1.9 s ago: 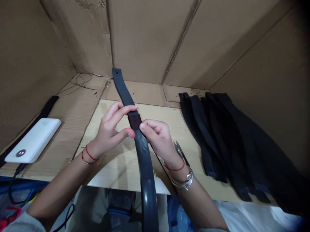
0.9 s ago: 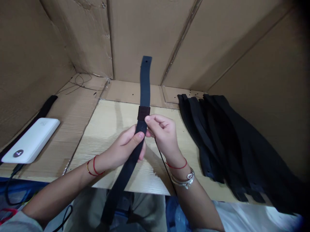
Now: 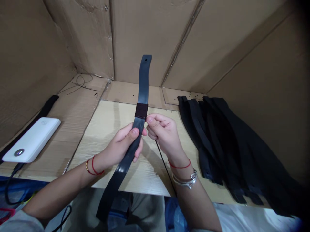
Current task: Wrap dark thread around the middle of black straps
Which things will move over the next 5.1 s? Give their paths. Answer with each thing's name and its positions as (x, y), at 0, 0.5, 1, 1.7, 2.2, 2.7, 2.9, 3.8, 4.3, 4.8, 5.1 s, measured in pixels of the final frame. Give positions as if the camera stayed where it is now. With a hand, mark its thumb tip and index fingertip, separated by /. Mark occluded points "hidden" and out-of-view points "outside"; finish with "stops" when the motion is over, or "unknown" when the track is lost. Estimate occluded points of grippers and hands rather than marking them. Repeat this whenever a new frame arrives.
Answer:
curved black strap: (139, 125) (141, 126) (140, 123) (137, 124) (138, 125) (138, 130) (139, 130) (138, 125) (145, 130) (143, 129) (142, 127)
dark thread: (159, 148) (163, 147) (160, 146) (156, 149) (156, 151) (153, 154) (157, 157) (161, 149) (161, 157) (158, 151) (161, 151)
left hand: (140, 127)/(145, 134) (141, 126)/(145, 135) (141, 123)/(144, 133) (134, 124)/(142, 135) (133, 126)/(138, 139) (137, 130)/(134, 148) (140, 128)/(148, 153) (137, 126)/(140, 137) (141, 134)/(146, 148) (146, 134)/(148, 142) (144, 134)/(145, 143)
right hand: (147, 116)/(146, 123) (149, 115)/(150, 124) (148, 114)/(149, 123) (146, 116)/(145, 124) (144, 118)/(144, 124) (144, 121)/(135, 128) (145, 119)/(143, 131) (149, 116)/(149, 124) (152, 120)/(141, 124) (145, 117)/(146, 126) (151, 118)/(151, 127)

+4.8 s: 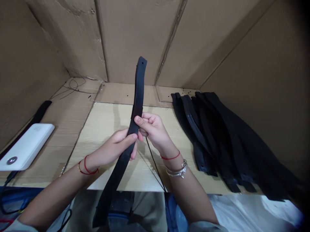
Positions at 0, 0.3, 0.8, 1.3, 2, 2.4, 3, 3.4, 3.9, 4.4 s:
curved black strap: (134, 127) (133, 126) (131, 127) (133, 132) (127, 125) (127, 128) (134, 130) (129, 129) (127, 129) (130, 138)
dark thread: (149, 147) (151, 147) (150, 149) (144, 157) (144, 149) (144, 151) (147, 149) (146, 150) (147, 150) (144, 166)
left hand: (137, 132)/(141, 140) (134, 132)/(137, 141) (132, 133)/(134, 145) (130, 138)/(133, 157) (131, 126)/(133, 137) (127, 130)/(132, 144) (137, 135)/(139, 144) (136, 132)/(133, 143) (133, 134)/(131, 147) (126, 138)/(138, 158)
right hand: (134, 116)/(137, 124) (140, 116)/(142, 124) (140, 119)/(141, 125) (138, 123)/(128, 127) (132, 117)/(136, 126) (133, 121)/(130, 125) (131, 123)/(131, 126) (131, 121)/(133, 130) (134, 123)/(130, 123) (133, 128)/(125, 132)

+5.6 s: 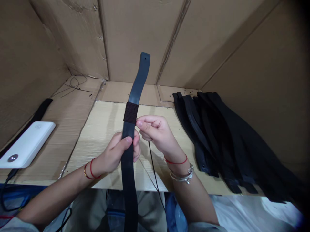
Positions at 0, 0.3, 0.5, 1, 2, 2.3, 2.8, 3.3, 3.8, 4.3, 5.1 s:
curved black strap: (128, 129) (131, 126) (133, 127) (128, 135) (136, 125) (133, 122) (130, 122) (130, 123) (133, 123) (137, 119) (131, 121)
dark thread: (151, 151) (148, 149) (148, 151) (143, 149) (149, 151) (150, 147) (147, 146) (146, 148) (148, 147) (151, 145) (149, 147)
left hand: (133, 135)/(134, 146) (134, 131)/(137, 146) (140, 135)/(143, 154) (130, 125)/(136, 115) (145, 134)/(145, 130) (137, 125)/(139, 133) (130, 123)/(128, 136) (125, 121)/(123, 140) (131, 122)/(138, 142) (135, 125)/(136, 142) (126, 139)/(116, 144)
right hand: (136, 121)/(135, 126) (138, 117)/(137, 124) (137, 117)/(136, 125) (129, 121)/(129, 129) (137, 114)/(139, 124) (137, 113)/(138, 119) (136, 114)/(137, 118) (135, 116)/(136, 122) (141, 114)/(140, 122) (145, 110)/(146, 120) (140, 114)/(138, 114)

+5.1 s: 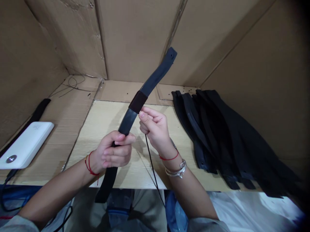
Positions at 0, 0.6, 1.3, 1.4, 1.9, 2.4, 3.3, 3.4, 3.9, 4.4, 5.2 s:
curved black strap: (129, 119) (135, 125) (141, 120) (140, 120) (141, 130) (138, 120) (137, 130) (136, 132) (138, 124) (137, 122) (137, 129)
dark thread: (148, 146) (148, 163) (156, 144) (155, 144) (146, 152) (148, 145) (149, 150) (148, 151) (149, 146) (154, 145) (145, 151)
left hand: (124, 137)/(115, 143) (132, 131)/(142, 155) (137, 132)/(137, 145) (135, 132)/(136, 147) (129, 139)/(122, 160) (139, 129)/(141, 140) (127, 133)/(116, 152) (128, 134)/(115, 156) (137, 129)/(139, 139) (132, 127)/(135, 144) (129, 135)/(122, 155)
right hand: (138, 113)/(137, 112) (140, 116)/(133, 119) (148, 110)/(152, 123) (149, 111)/(151, 124) (148, 121)/(136, 123) (141, 110)/(142, 117) (145, 124)/(132, 120) (145, 126)/(134, 124) (141, 112)/(145, 124) (147, 113)/(146, 123) (141, 122)/(131, 121)

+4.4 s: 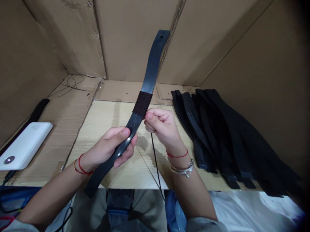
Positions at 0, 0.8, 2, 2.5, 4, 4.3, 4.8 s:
curved black strap: (135, 121) (136, 129) (130, 123) (128, 123) (129, 125) (130, 130) (136, 132)
dark thread: (153, 145) (144, 151) (145, 148) (144, 149) (151, 147) (145, 151) (149, 168)
left hand: (131, 127)/(134, 143) (127, 135)/(121, 155) (125, 133)/(121, 154) (122, 135)/(114, 153) (123, 134)/(118, 153) (119, 140)/(111, 158) (129, 132)/(140, 162)
right hand: (145, 112)/(144, 122) (139, 122)/(129, 121) (139, 116)/(144, 127) (138, 120)/(140, 128) (139, 122)/(136, 129) (136, 131)/(130, 128) (137, 124)/(138, 129)

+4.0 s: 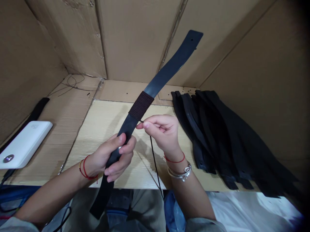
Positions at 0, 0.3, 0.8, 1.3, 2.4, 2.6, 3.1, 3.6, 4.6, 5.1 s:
curved black strap: (130, 124) (131, 130) (137, 132) (135, 123) (135, 134) (137, 139) (136, 123) (134, 121) (134, 121) (133, 128)
dark thread: (152, 147) (145, 151) (150, 167) (153, 146) (144, 155) (141, 156) (145, 148) (147, 146) (145, 148) (146, 150)
left hand: (124, 133)/(119, 152) (121, 139)/(112, 157) (130, 132)/(141, 161) (133, 127)/(139, 147) (127, 138)/(118, 167) (129, 138)/(118, 171) (139, 134)/(139, 139) (127, 125)/(136, 140) (137, 132)/(137, 141) (129, 130)/(134, 154)
right hand: (140, 122)/(137, 129) (137, 131)/(131, 128) (138, 124)/(139, 129) (139, 117)/(148, 130) (145, 132)/(127, 124) (146, 137)/(132, 137) (139, 113)/(145, 127) (142, 114)/(149, 129) (134, 119)/(136, 124) (141, 121)/(143, 130)

